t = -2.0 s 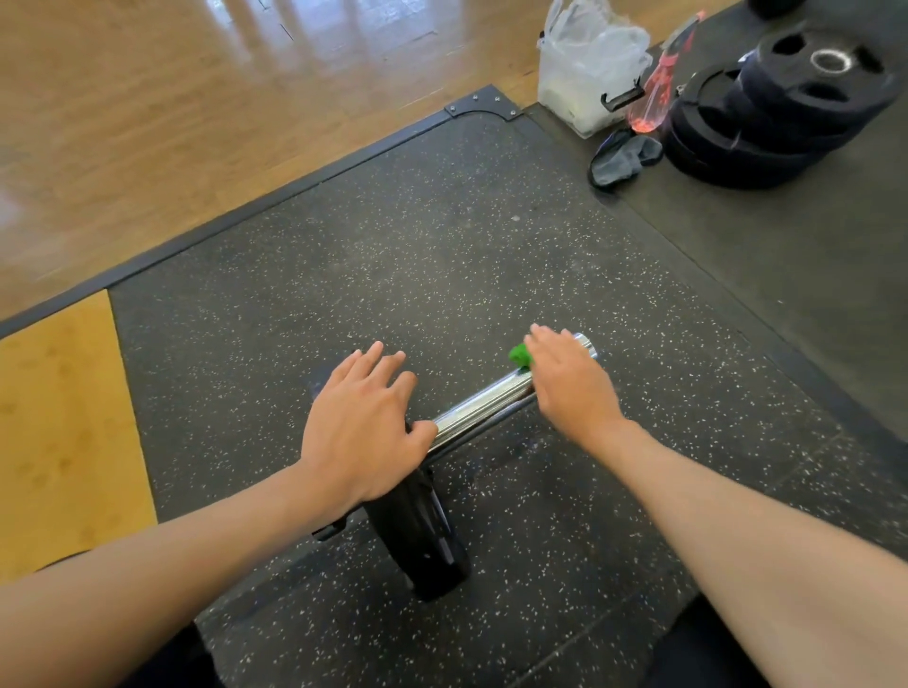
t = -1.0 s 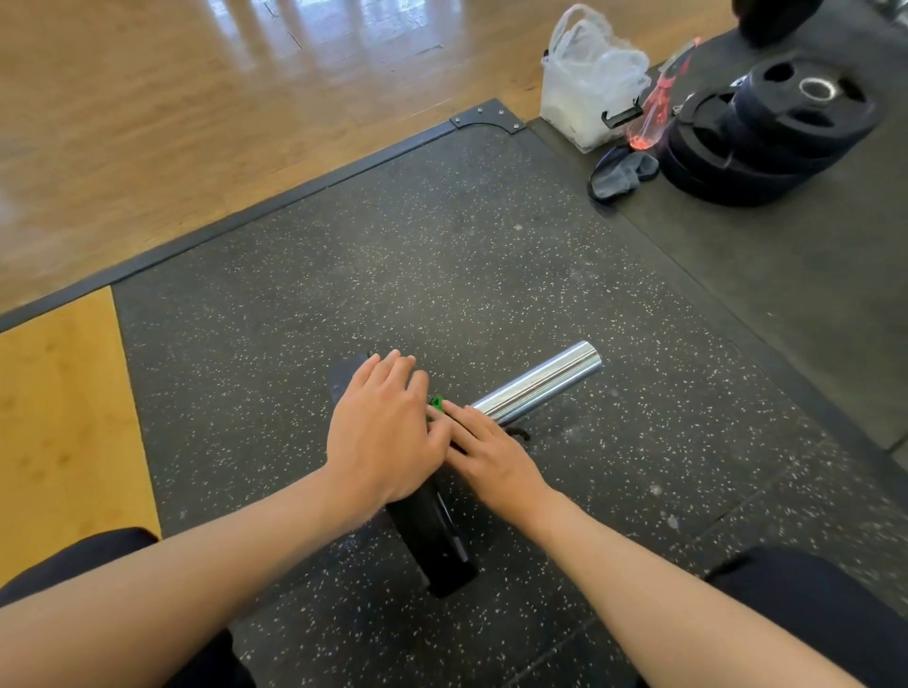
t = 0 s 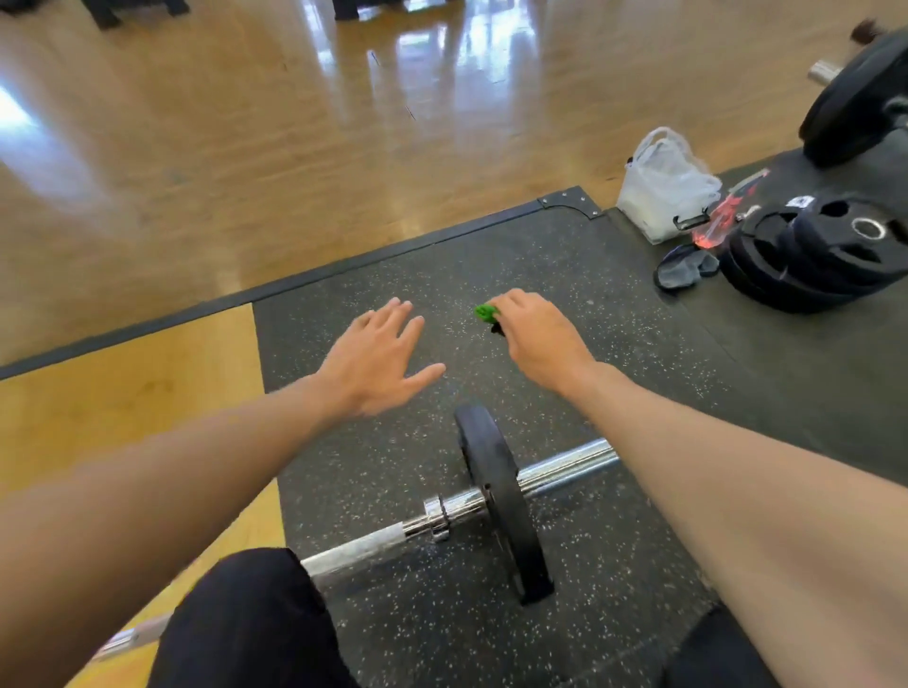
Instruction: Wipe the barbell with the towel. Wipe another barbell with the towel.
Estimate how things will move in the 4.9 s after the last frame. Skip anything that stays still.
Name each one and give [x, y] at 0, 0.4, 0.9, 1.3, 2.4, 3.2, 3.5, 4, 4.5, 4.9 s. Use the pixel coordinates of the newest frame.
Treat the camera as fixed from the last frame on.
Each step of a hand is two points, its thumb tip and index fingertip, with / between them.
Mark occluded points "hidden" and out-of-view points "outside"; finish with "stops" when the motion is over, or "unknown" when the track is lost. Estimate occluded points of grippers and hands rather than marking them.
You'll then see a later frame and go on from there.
green and black towel: [488, 315] outside hidden hidden hidden hidden hidden hidden hidden hidden
right hand: [507, 319]/[495, 308] outside unknown

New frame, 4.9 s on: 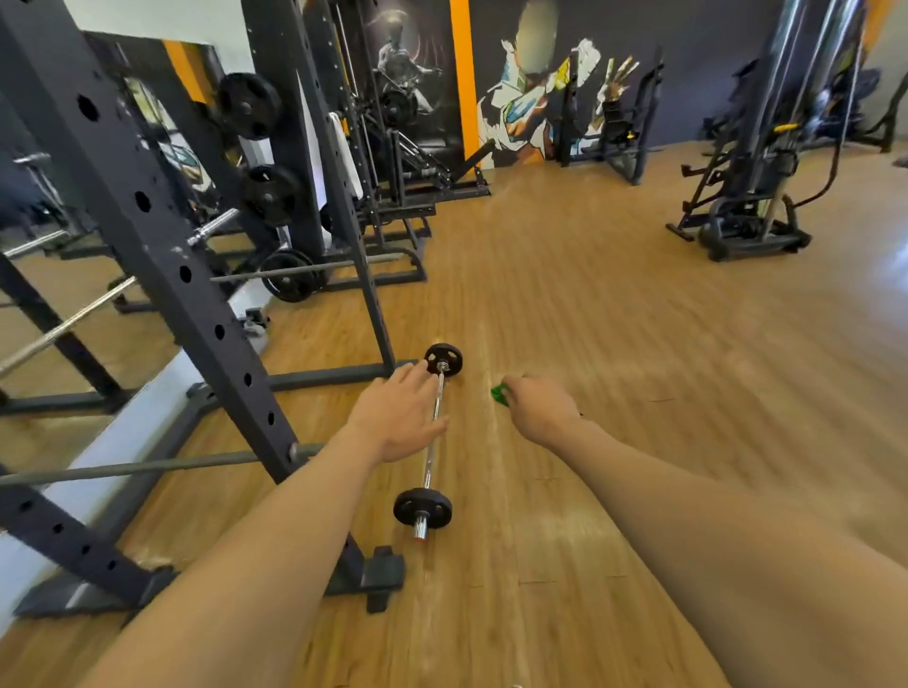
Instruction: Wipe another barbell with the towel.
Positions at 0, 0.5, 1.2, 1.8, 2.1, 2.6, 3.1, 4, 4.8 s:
green and black towel: [499, 393] [480, 293] [454, 235] [457, 223] [446, 226] [435, 230] [435, 245] [437, 289] [438, 334]
left hand: [448, 412]/[437, 369] [446, 291]/[436, 272] [439, 231]/[431, 220] [441, 218]/[438, 208] [429, 218]/[429, 208] [413, 217]/[420, 208] [416, 237]/[425, 229] [432, 295]/[438, 286] [438, 336]/[437, 330]
right hand: [511, 388]/[510, 396] [488, 287]/[488, 295] [460, 232]/[460, 238] [461, 219]/[461, 224] [449, 222]/[451, 228] [437, 226]/[440, 232] [436, 241]/[440, 246] [434, 291]/[442, 281] [439, 340]/[451, 337]

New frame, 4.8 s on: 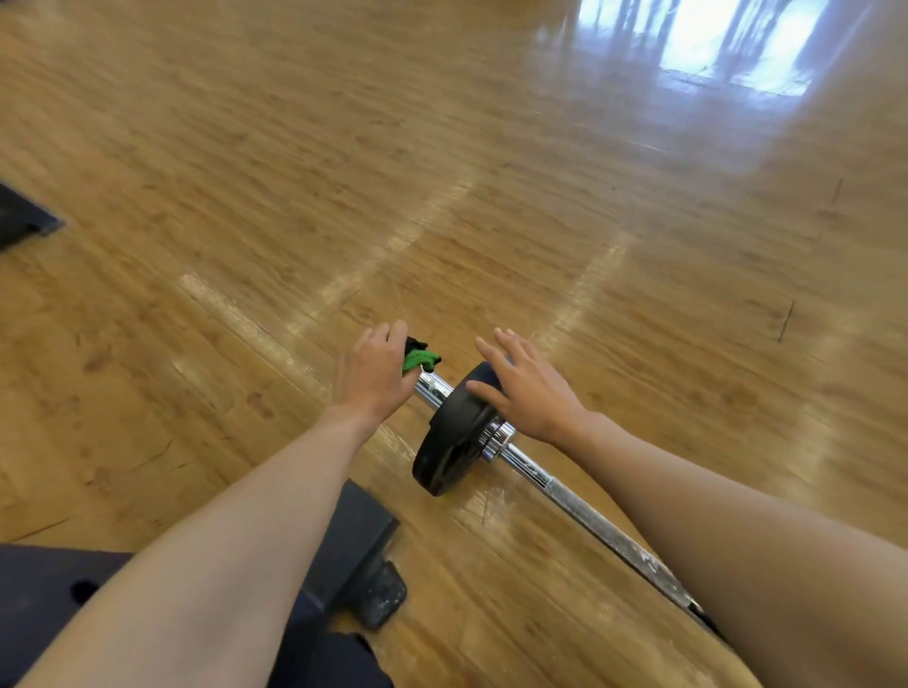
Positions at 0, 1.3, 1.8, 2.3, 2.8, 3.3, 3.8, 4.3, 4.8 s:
green and black towel: [417, 357] [446, 404] [444, 369] [446, 373] [453, 391] [458, 366] [445, 359] [420, 345] [456, 360]
left hand: [415, 363]/[400, 346] [434, 399]/[452, 382] [443, 364]/[432, 378] [444, 373]/[442, 374] [457, 384]/[460, 378] [458, 366]/[441, 379] [442, 357]/[435, 373] [421, 342]/[422, 364] [456, 355]/[444, 375]
right hand: [470, 379]/[482, 333] [464, 372]/[496, 344] [460, 376]/[494, 346] [466, 369]/[507, 341] [479, 360]/[515, 337] stops

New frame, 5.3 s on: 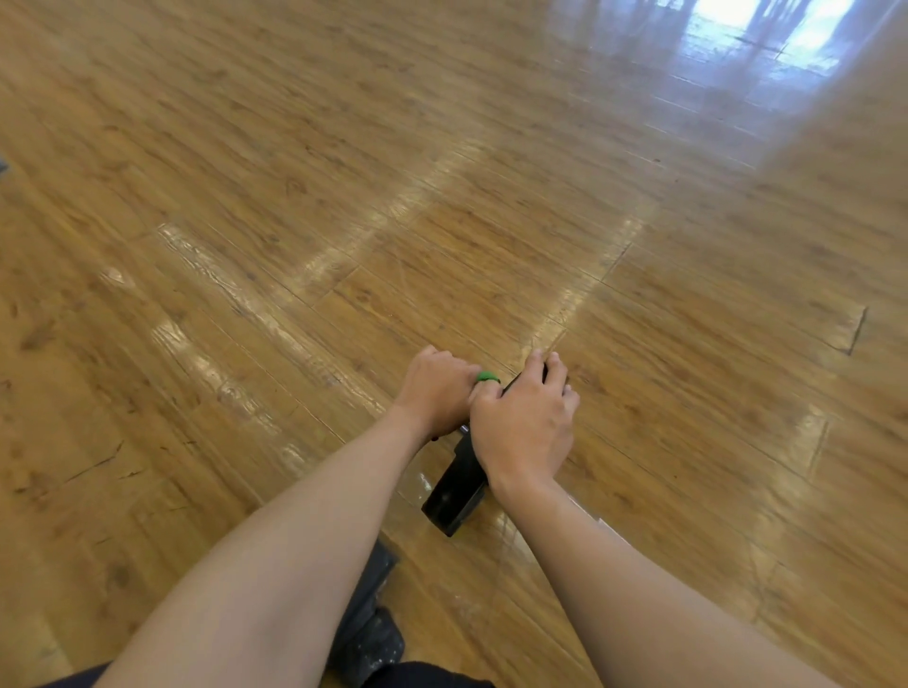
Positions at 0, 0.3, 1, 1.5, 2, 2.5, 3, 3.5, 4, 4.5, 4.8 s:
green and black towel: [485, 379] [480, 376] [438, 436] [466, 381] [472, 398] [466, 375] [444, 356] [459, 370] [477, 387] [550, 331] [657, 406]
left hand: [483, 384]/[460, 395] [490, 374]/[457, 384] [480, 389]/[475, 391] [459, 380]/[448, 383] [467, 400]/[463, 393] [461, 377]/[457, 374] [442, 370]/[432, 367] [494, 399]/[478, 407] [479, 391]/[468, 421] [563, 342]/[553, 315] [628, 390]/[619, 348]
right hand: [504, 383]/[544, 346] [509, 381]/[547, 346] [506, 380]/[540, 349] [502, 386]/[537, 351] [513, 370]/[540, 347] [526, 368]/[550, 346] [523, 371]/[548, 348] [544, 355]/[559, 340] [532, 361]/[542, 348] [583, 312]/[531, 285] [699, 380]/[675, 367]

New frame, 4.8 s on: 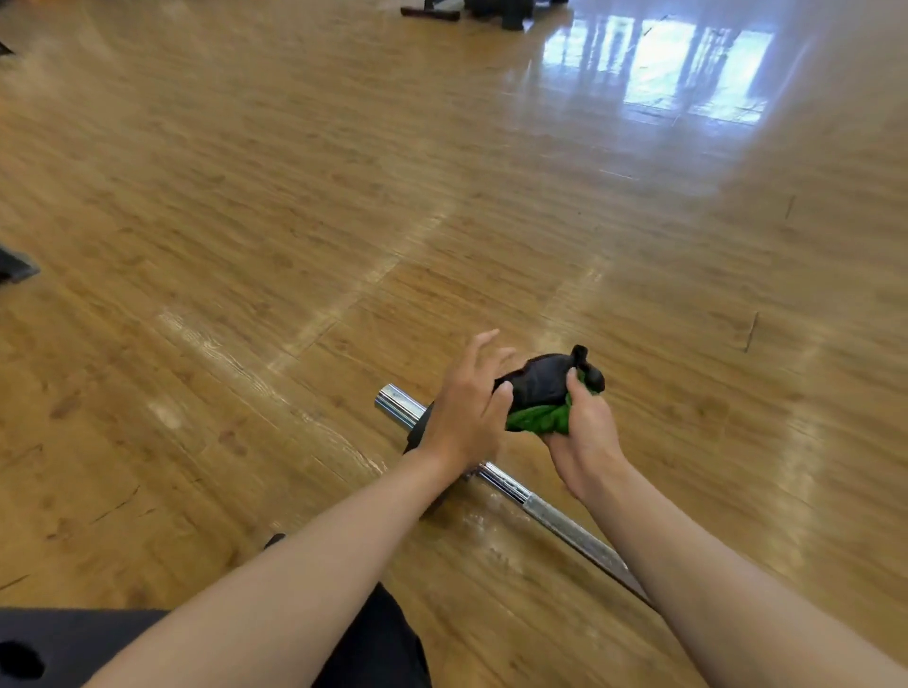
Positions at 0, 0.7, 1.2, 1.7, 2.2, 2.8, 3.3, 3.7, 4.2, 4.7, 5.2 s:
green and black towel: [545, 394] [506, 484] [498, 483] [504, 501] [513, 508] [486, 433] [489, 489] [495, 424] [546, 507] [508, 482] [497, 461]
left hand: [506, 378]/[509, 354] [477, 415]/[484, 387] [484, 410]/[489, 383] [482, 397]/[494, 377] [479, 397]/[492, 379] [479, 395]/[491, 376] [478, 396]/[490, 378] [486, 388]/[498, 370] [496, 387]/[506, 367] stops
right hand: [569, 371]/[555, 365] [500, 518]/[499, 485] [522, 527]/[516, 475] [489, 465]/[507, 479] [528, 491]/[531, 506] [486, 437]/[483, 448] [496, 436]/[490, 459] [485, 472]/[487, 438] [554, 533]/[555, 497] [510, 487]/[529, 474] [504, 460]/[512, 478]

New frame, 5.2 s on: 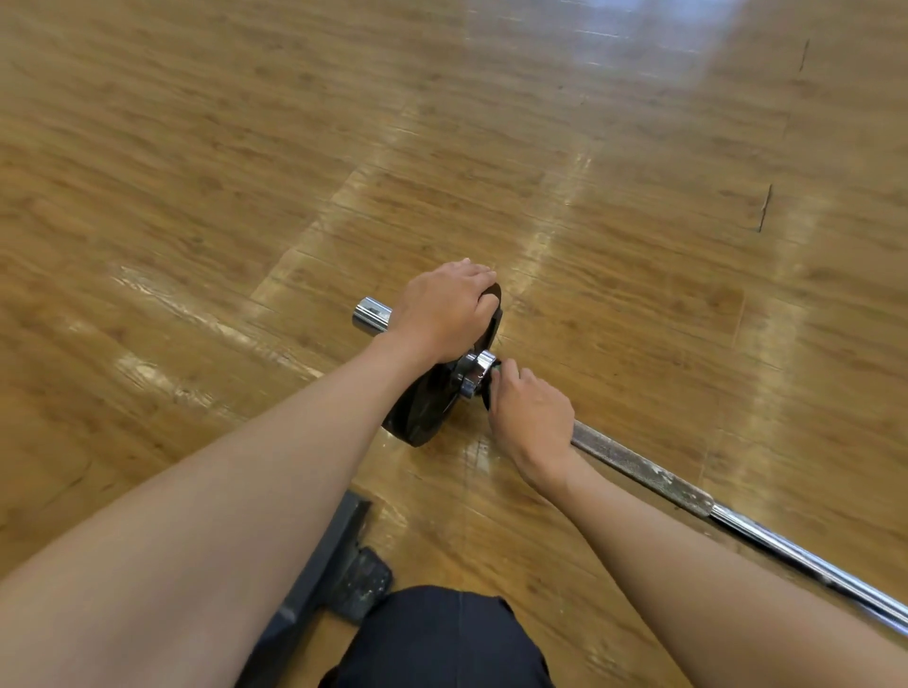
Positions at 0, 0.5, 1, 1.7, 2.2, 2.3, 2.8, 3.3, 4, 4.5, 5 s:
green and black towel: [491, 383] [549, 425] [557, 425] [588, 449] [580, 445] [593, 455] [557, 432] [638, 476] [659, 511] [623, 480] [636, 485]
left hand: [485, 288]/[492, 266] [483, 292]/[493, 269] [488, 289]/[496, 269] [485, 297]/[491, 274] [479, 299]/[490, 274] [479, 301]/[490, 275] [476, 303]/[487, 278] [491, 316]/[487, 287] [503, 445]/[514, 434] [514, 425]/[525, 421] [518, 419]/[530, 415]
right hand: [499, 380]/[510, 399] [560, 412]/[573, 432] [546, 433]/[535, 395] [557, 418]/[567, 414] [572, 447]/[549, 399] [563, 436]/[568, 421] [515, 409]/[524, 412] [562, 400]/[557, 423] [594, 435]/[589, 460] [589, 464]/[588, 442] [553, 408]/[555, 427]

